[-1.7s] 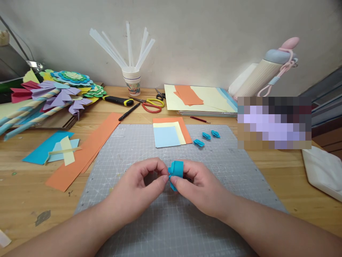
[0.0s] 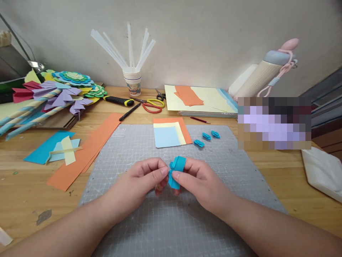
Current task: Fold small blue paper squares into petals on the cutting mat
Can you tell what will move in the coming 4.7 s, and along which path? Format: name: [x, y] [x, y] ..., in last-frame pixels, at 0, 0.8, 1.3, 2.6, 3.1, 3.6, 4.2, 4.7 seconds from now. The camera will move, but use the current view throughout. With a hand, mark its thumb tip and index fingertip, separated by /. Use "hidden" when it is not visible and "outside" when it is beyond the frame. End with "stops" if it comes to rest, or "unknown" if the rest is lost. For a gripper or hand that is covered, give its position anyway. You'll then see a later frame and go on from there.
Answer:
left hand: [176, 168]/[170, 183] [176, 169]/[168, 188] [176, 172]/[173, 189] [178, 173]/[173, 177] [176, 171]/[175, 178] [179, 178]/[174, 179] stops
right hand: [176, 175]/[177, 184] [174, 178]/[180, 187] [174, 173]/[184, 182] [177, 174]/[184, 181] [179, 175]/[182, 182] [178, 177]/[185, 183] [176, 178]/[184, 184] [177, 180]/[187, 185]

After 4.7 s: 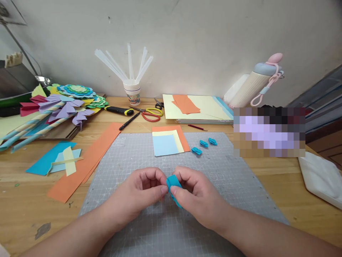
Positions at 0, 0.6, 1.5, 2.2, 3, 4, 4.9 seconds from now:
partly folded blue paper petal: [173, 186] [175, 191] [172, 186] [171, 187] [172, 188] [170, 194] [169, 182]
left hand: [176, 189]/[171, 191] [174, 187]/[170, 196] [172, 178]/[169, 185] [175, 183]/[168, 187] [173, 181]/[168, 189] [172, 184]/[165, 200] [167, 172]/[164, 188]
right hand: [175, 190]/[185, 195] [174, 189]/[183, 196] [173, 181]/[182, 190] [173, 185]/[182, 193] [174, 184]/[184, 192] [169, 190]/[179, 198] [172, 180]/[177, 189]

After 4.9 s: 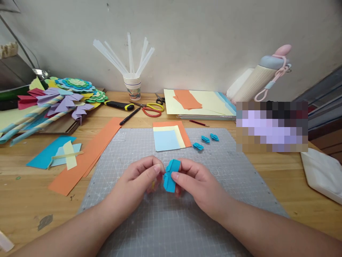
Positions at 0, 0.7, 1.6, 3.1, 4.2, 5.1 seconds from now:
partly folded blue paper petal: [170, 176] [170, 177] [174, 177] [171, 175] [175, 168] [173, 169]
left hand: [168, 166]/[165, 182] [170, 173]/[166, 188] [170, 177]/[168, 180] [165, 175]/[170, 175] [168, 174]/[170, 176] [172, 169]/[166, 182]
right hand: [174, 174]/[178, 183] [173, 176]/[178, 185] [175, 176]/[178, 180] [176, 176]/[179, 181] [180, 168]/[183, 183] [180, 170]/[183, 188]

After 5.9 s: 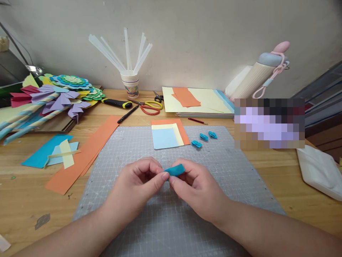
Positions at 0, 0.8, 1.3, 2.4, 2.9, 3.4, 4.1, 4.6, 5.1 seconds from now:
partly folded blue paper petal: [174, 171] [174, 170] [174, 168] [167, 168] [166, 174] [169, 173] [167, 175] [170, 175] [168, 171]
left hand: [174, 172]/[166, 180] [173, 174]/[166, 180] [168, 168]/[166, 179] [176, 177]/[176, 186] [171, 170]/[166, 173] [170, 171]/[167, 175] [167, 169]/[167, 178] [173, 171]/[168, 177] [169, 167]/[164, 174]
right hand: [175, 178]/[183, 185] [175, 178]/[181, 183] [175, 175]/[181, 181] [175, 174]/[179, 178] [176, 170]/[178, 173] [173, 173]/[175, 177] [174, 173]/[177, 178] [175, 174]/[178, 177] [172, 172]/[175, 177]

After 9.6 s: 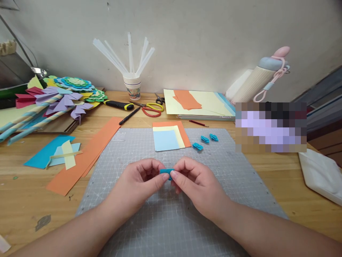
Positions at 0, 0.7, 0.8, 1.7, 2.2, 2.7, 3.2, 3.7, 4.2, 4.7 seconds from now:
partly folded blue paper petal: [167, 173] [167, 174] [166, 175] [168, 180] [168, 182] [168, 192] [169, 185] [168, 182] [166, 174] [167, 177]
left hand: [176, 174]/[169, 177] [175, 175]/[169, 178] [175, 174]/[168, 178] [175, 181]/[169, 184] [174, 181]/[169, 185] [172, 194]/[169, 197] [174, 185]/[168, 190] [173, 179]/[166, 186] [173, 174]/[164, 180] [173, 176]/[165, 184]
right hand: [175, 173]/[180, 180] [175, 172]/[180, 181] [175, 174]/[179, 182] [176, 182]/[182, 187] [178, 180]/[183, 188] [180, 192]/[186, 194] [180, 190]/[187, 191] [177, 184]/[183, 187] [176, 174]/[179, 180] [177, 177]/[181, 182]

